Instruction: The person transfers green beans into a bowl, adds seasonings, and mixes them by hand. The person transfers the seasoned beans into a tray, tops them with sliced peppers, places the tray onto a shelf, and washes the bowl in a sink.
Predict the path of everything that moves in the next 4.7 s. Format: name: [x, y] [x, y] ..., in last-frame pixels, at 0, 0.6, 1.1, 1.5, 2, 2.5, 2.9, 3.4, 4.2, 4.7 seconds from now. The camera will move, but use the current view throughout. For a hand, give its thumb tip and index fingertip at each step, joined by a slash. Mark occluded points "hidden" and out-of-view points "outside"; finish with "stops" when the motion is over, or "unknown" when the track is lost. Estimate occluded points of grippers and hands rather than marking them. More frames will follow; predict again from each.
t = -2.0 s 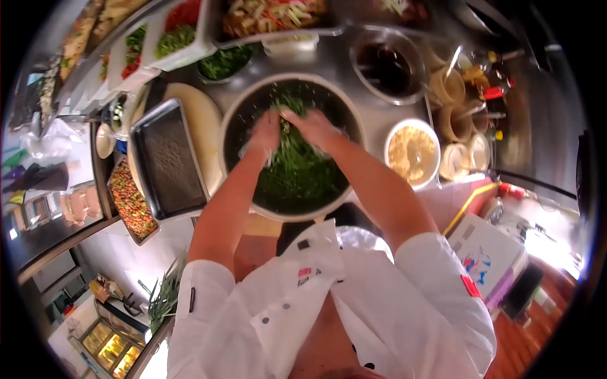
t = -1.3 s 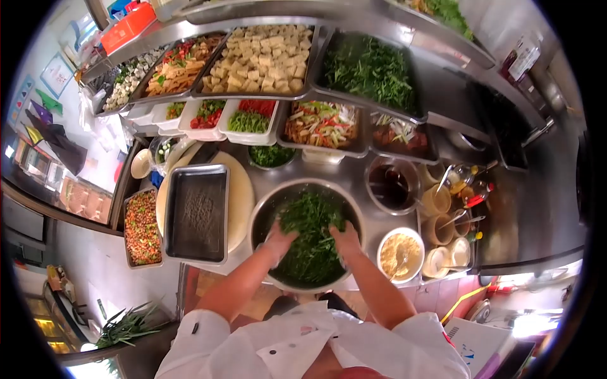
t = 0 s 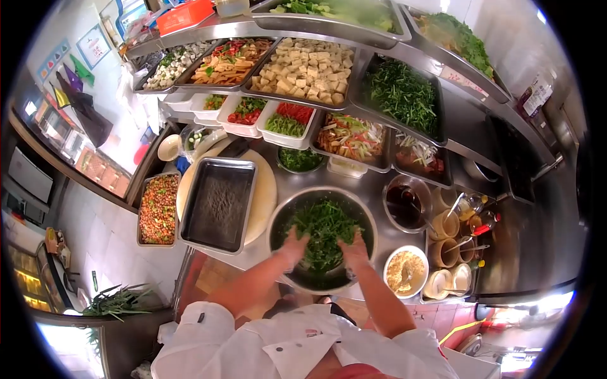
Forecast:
pile of green beans: [323, 233] [325, 240] [324, 242] [324, 244] [323, 239] [318, 238] [321, 244] [322, 248] [319, 240] [320, 236]
left hand: [308, 233]/[294, 226] [324, 222]/[308, 218] [332, 217]/[323, 215] [333, 217]/[319, 207] [323, 226]/[317, 227] [324, 238]/[311, 237] [327, 218]/[305, 215] [329, 217]/[313, 211] [302, 242]/[310, 247] [319, 229]/[305, 226]
right hand: [339, 237]/[356, 228] [352, 219]/[343, 229] [341, 214]/[341, 226] [346, 211]/[346, 224] [327, 242]/[324, 245] [342, 220]/[335, 231] [342, 207]/[328, 214] [341, 208]/[340, 220] [332, 213]/[333, 211] [328, 231]/[335, 230]

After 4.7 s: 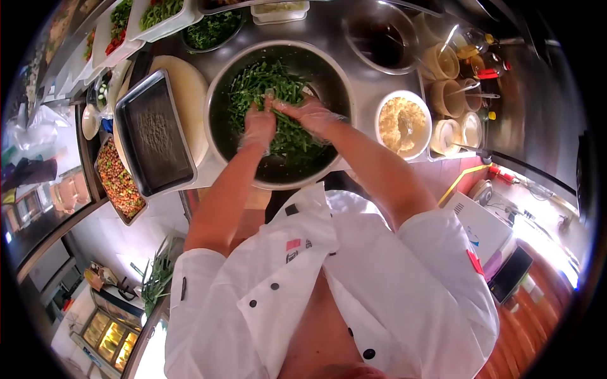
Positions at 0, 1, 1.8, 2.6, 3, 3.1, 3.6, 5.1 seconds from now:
pile of green beans: [275, 112] [283, 113] [287, 126] [285, 124] [284, 117] stops
left hand: [271, 102]/[255, 104] [253, 99]/[244, 86] [272, 65]/[264, 64] [280, 93]/[254, 89] [269, 120]/[279, 119] [278, 111]/[276, 114] [256, 129]/[262, 130] [261, 108]/[252, 103]
right hand: [276, 107]/[291, 98] [283, 89]/[303, 64] [275, 61]/[288, 64] [269, 95]/[303, 82] [299, 106]/[314, 109] [290, 109]/[304, 112] [310, 109]/[309, 116] [313, 96]/[314, 109]

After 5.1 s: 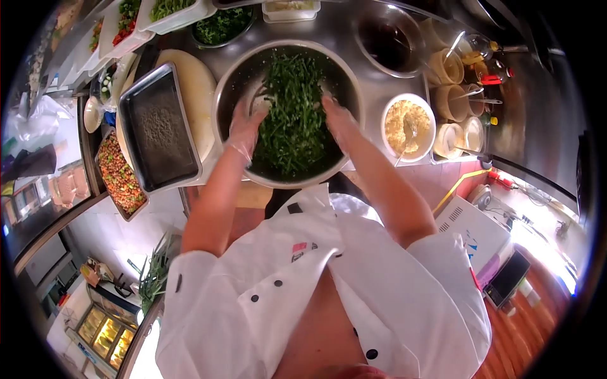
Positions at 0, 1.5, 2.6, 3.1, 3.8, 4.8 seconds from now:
pile of green beans: [292, 116] [292, 113] [288, 112] [290, 115] [277, 116] [288, 118]
left hand: [270, 105]/[260, 100] [273, 98]/[260, 89] [260, 103]/[248, 94] [263, 115]/[248, 122] [272, 115]/[275, 116] [282, 108]/[264, 111]
right hand: [323, 96]/[322, 108] [309, 76]/[311, 92] [311, 65]/[310, 81] [317, 103]/[312, 114] [284, 78]/[290, 82] [303, 98]/[288, 110]

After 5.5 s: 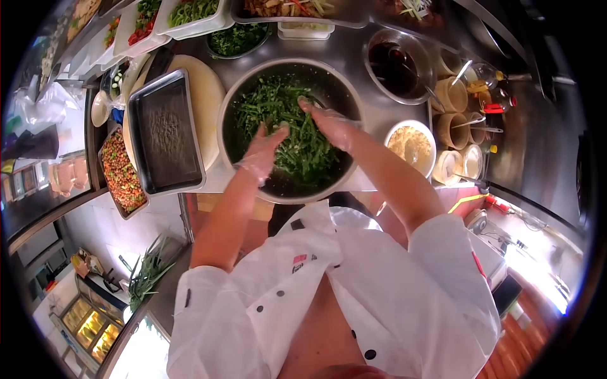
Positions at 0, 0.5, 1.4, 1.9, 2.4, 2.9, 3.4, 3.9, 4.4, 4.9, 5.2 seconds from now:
large stainless steel mixing bowl: [290, 131] [290, 131] [290, 131] [290, 131] [290, 131] [290, 131] [290, 131] [290, 131] [269, 139] [75, 204] [66, 190]
pile of green beans: [287, 129] [294, 133] [283, 129] [291, 129] [288, 168] [292, 146] [296, 142] [296, 142] [270, 146] [71, 216] [81, 193]
left hand: [286, 126]/[276, 121] [275, 118]/[260, 112] [272, 122]/[289, 119] [272, 115]/[255, 104] [272, 120]/[276, 92] [267, 127]/[265, 114] [256, 128]/[256, 120] [236, 152]/[232, 142] [210, 172]/[206, 164] [74, 231]/[70, 226] [77, 220]/[76, 227]
right hand: [307, 97]/[296, 110] [310, 104]/[311, 113] [292, 96]/[285, 107] [295, 126]/[312, 105] [284, 121]/[299, 80] [297, 138]/[299, 122] [302, 149]/[297, 128] [330, 139]/[334, 121] [346, 106]/[342, 106] [172, 133]/[186, 133] [186, 150]/[210, 142]

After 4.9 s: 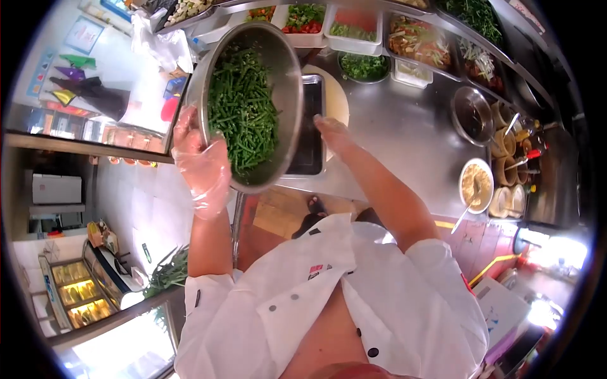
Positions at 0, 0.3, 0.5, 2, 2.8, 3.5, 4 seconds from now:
large stainless steel mixing bowl: [247, 107] [218, 100] [209, 97] [215, 110] [226, 97] [238, 95] [236, 89]
pile of green beans: [240, 112] [246, 108] [256, 107] [282, 163] stops
left hand: [214, 136]/[212, 129] [204, 137]/[199, 143] [196, 145]/[194, 132] [184, 165]/[180, 145] [181, 138]/[168, 115] [189, 133]/[183, 106] [188, 133]/[183, 105]
right hand: [320, 116]/[322, 125] [319, 139]/[334, 142] [317, 156]/[323, 155] [297, 133]/[300, 133] [204, 110]/[189, 108] [204, 92]/[207, 83] [217, 108]/[208, 94]

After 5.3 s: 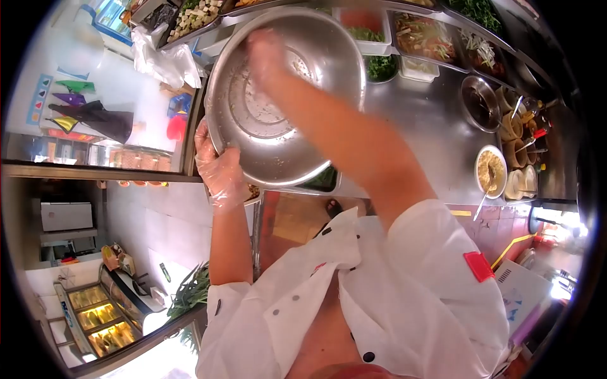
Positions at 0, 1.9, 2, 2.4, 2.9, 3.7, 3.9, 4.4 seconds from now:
large stainless steel mixing bowl: [285, 97] [284, 97] [280, 100] [272, 100] [264, 104] [270, 101] [265, 96] [254, 79]
left hand: [235, 143]/[222, 119] [230, 137]/[228, 113] [227, 137]/[226, 113] [221, 139]/[215, 111] [217, 143]/[212, 119] [222, 144]/[219, 123] [217, 146]/[216, 128] [207, 137]/[200, 110]
right hand: [245, 53]/[243, 61] [240, 103]/[239, 99] [254, 119]/[256, 118] [260, 108]/[252, 102] [272, 94]/[275, 88] [278, 70]/[280, 65] [291, 105]/[290, 100] [277, 81]/[274, 81]

